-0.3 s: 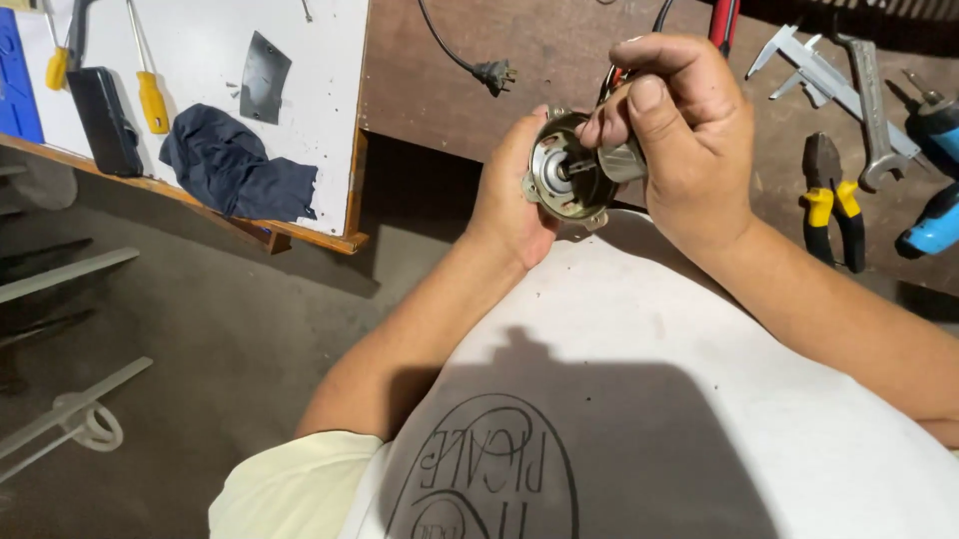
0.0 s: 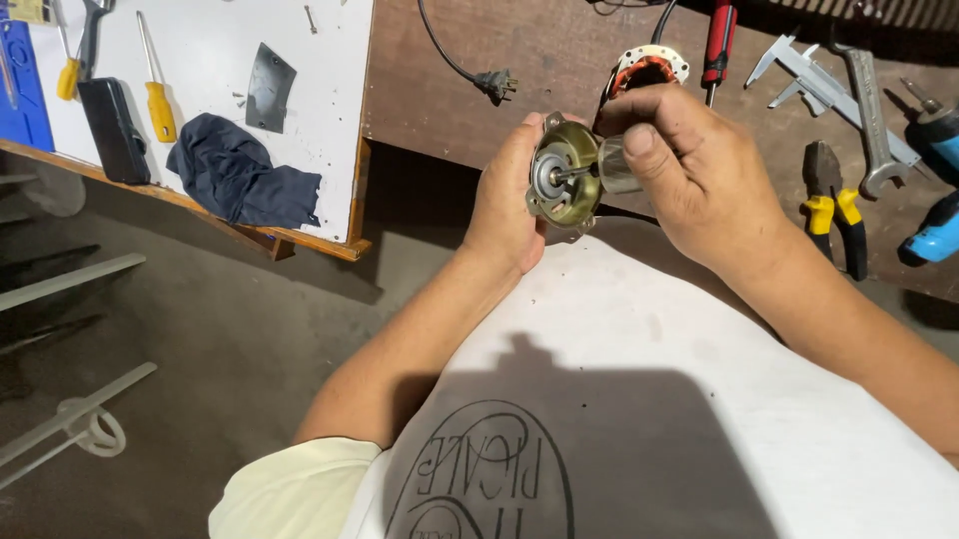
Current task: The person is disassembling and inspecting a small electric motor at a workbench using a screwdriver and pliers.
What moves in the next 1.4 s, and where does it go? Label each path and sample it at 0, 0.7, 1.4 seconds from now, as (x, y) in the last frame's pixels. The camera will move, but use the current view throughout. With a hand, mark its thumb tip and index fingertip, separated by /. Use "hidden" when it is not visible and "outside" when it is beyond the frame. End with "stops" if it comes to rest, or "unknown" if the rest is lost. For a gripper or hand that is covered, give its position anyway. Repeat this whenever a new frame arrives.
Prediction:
silver motor rotor with shaft: (616, 165) (610, 173) (600, 177)
right hand: (634, 125)/(610, 109) (578, 188)/(600, 161) (563, 194)/(615, 173)

